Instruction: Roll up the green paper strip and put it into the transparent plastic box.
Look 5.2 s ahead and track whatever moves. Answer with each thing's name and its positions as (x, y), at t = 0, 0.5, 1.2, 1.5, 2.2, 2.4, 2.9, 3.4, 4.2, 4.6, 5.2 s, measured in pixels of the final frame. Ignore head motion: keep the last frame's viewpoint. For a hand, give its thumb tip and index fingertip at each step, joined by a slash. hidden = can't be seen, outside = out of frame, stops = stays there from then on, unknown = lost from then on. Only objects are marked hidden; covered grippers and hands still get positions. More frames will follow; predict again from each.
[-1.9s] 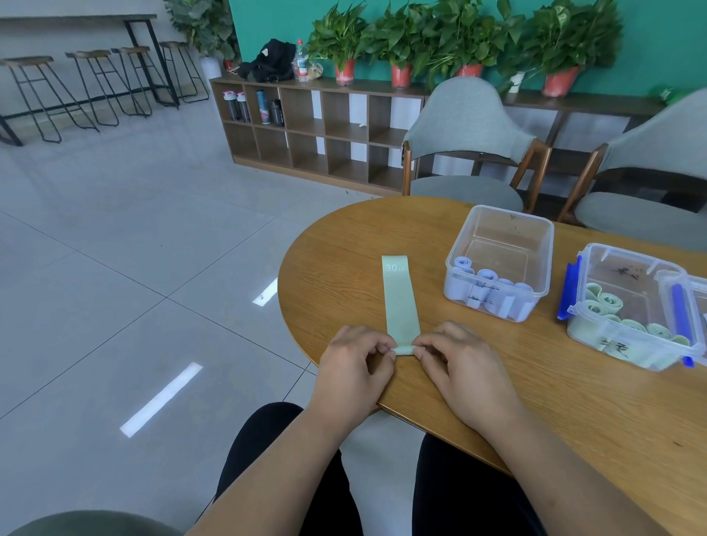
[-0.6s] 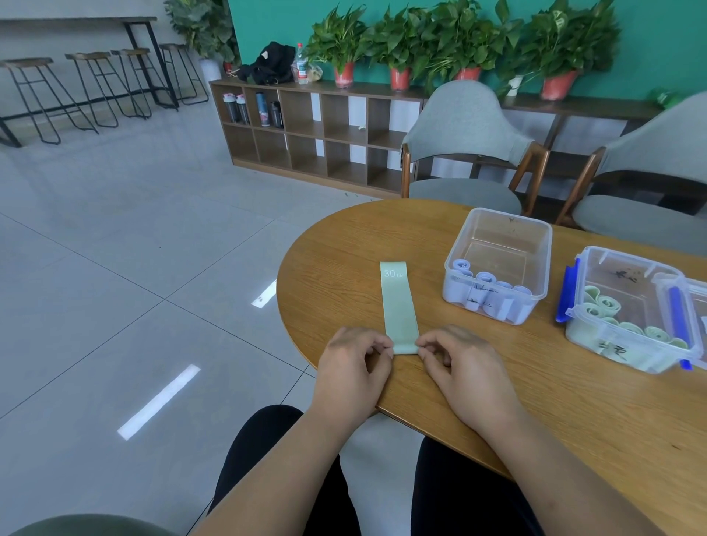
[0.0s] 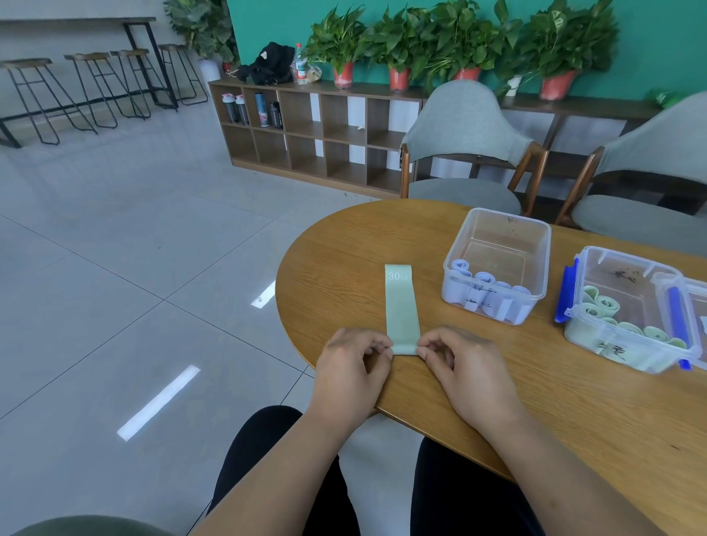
left hand: (389, 352)/(393, 345) (390, 350)/(391, 334) (392, 349)/(392, 334) (391, 348)/(393, 339) (396, 353)/(395, 336) (393, 346)/(395, 332) stops
right hand: (422, 353)/(421, 348) (421, 354)/(421, 336) (424, 353)/(423, 339) (425, 351)/(422, 345) (425, 354)/(423, 342) (426, 347)/(424, 337) (427, 349)/(425, 327) (427, 349)/(425, 336) (426, 351)/(425, 338) (427, 345)/(428, 331) (426, 348)/(429, 327)

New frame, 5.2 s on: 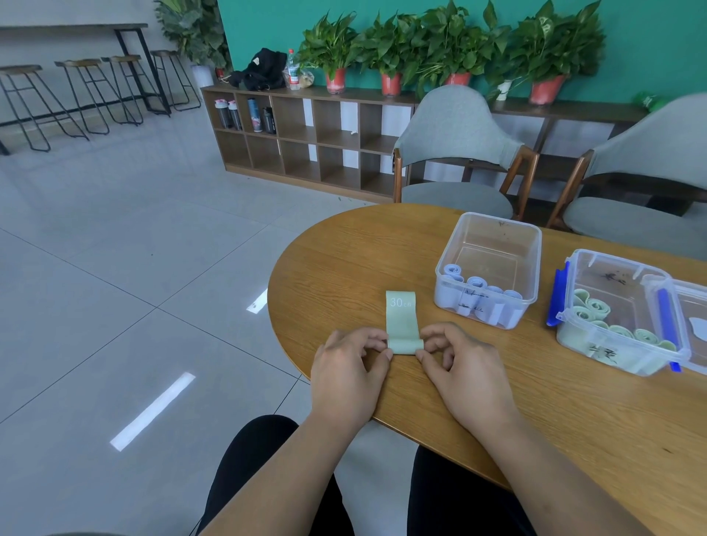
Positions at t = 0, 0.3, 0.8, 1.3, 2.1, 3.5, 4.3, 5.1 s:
green paper strip: (403, 325) (404, 326) (404, 327) (403, 329) (402, 331) (403, 339) stops

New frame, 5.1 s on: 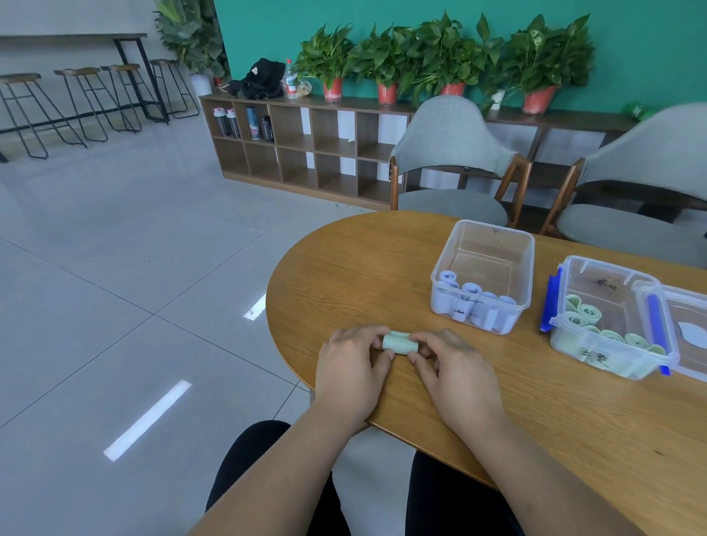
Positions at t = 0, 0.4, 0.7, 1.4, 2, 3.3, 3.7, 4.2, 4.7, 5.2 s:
green paper strip: (400, 344) (402, 340) (402, 335) (462, 336) (595, 317) (610, 321) (605, 320) (605, 323) (610, 322) (605, 318)
left hand: (391, 350)/(391, 329) (396, 343)/(400, 331) (394, 336)/(400, 323) (462, 346)/(464, 327) (593, 337)/(592, 302) (599, 343)/(602, 296) (600, 340)/(601, 297) (599, 340)/(599, 299) (599, 336)/(598, 292) (629, 341)/(632, 292)
right hand: (412, 354)/(411, 337) (414, 340)/(410, 331) (414, 336)/(410, 325) (474, 343)/(465, 320) (608, 313)/(598, 303) (622, 327)/(607, 315) (621, 318)/(604, 312) (626, 318)/(605, 313) (630, 312)/(605, 305) (681, 309)/(648, 297)

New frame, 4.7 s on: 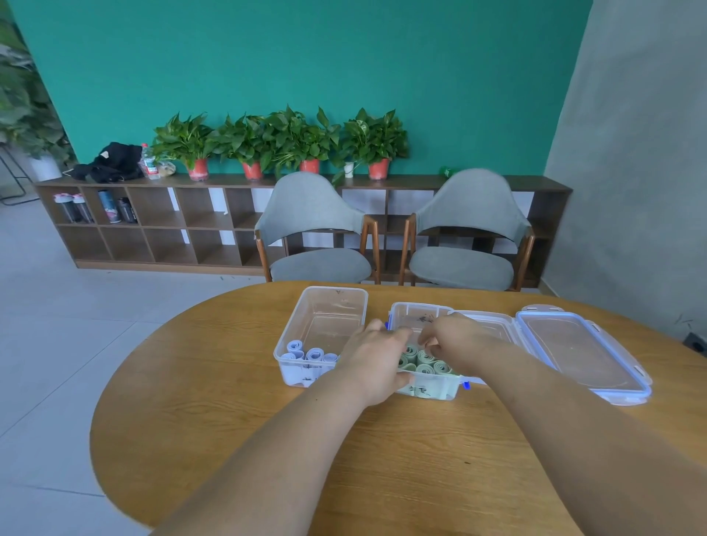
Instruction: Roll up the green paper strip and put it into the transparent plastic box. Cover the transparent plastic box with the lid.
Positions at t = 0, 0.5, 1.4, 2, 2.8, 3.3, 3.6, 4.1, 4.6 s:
clear lid with blue label: (494, 332) (494, 332) (494, 332) (495, 347) (515, 331) (472, 288) (433, 282) (424, 319) (424, 330)
left hand: (411, 374)/(406, 335) (421, 376)/(418, 333) (477, 413)/(478, 364) (484, 408)/(496, 373) (509, 382)/(500, 331) (449, 322)/(451, 313) (408, 303)/(415, 311) (394, 330)/(399, 318) (394, 343)/(401, 337)
right hand: (434, 345)/(420, 342) (453, 338)/(436, 332) (521, 390)/(511, 370) (506, 385)/(495, 376) (548, 361)/(541, 365) (494, 304)/(492, 302) (449, 304)/(468, 293) (456, 340)/(468, 330) (458, 348)/(467, 338)

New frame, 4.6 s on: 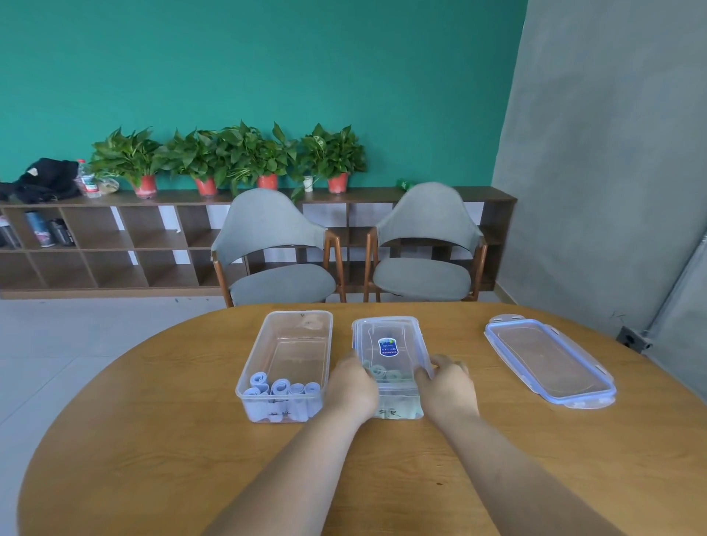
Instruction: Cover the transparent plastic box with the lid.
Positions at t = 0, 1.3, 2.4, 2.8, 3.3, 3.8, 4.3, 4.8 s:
clear lid with blue label: (390, 350) (420, 354) stops
clear box with blue latches: (391, 372) (420, 370) stops
left hand: (361, 367)/(368, 359) (393, 355)/(380, 344) (398, 353)/(395, 362) (396, 357)/(387, 358) (395, 356)/(385, 333) (396, 355)/(385, 331) (396, 355)/(383, 332) (406, 352)/(392, 326)
right hand: (423, 367)/(431, 355) (448, 364)/(459, 338) (438, 359)/(447, 339) (433, 361)/(455, 340) (434, 358)/(473, 354) (436, 359)/(462, 350) (437, 358)/(459, 349) (472, 349)/(483, 342)

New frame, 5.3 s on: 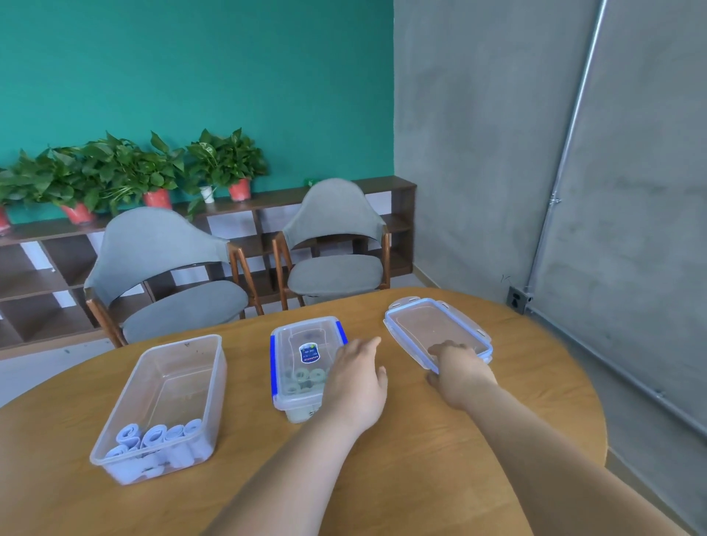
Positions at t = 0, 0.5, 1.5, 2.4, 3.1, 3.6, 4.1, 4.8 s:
large clear lid with blue rim: (437, 333) (441, 337) (359, 274) (171, 367) (181, 388) stops
left hand: (379, 360)/(374, 329) (404, 380)/(403, 351) (358, 347)/(365, 352) (97, 415)/(97, 412) (95, 420)/(104, 399) (114, 412)/(109, 398) (112, 412)/(119, 399) (117, 408)/(112, 380)
right hand: (433, 370)/(433, 352) (446, 378)/(443, 370) (380, 284)/(373, 266) (206, 365)/(216, 359) (211, 391)/(219, 365) (218, 387)/(226, 365) (222, 388)/(219, 375) (212, 387)/(209, 369)

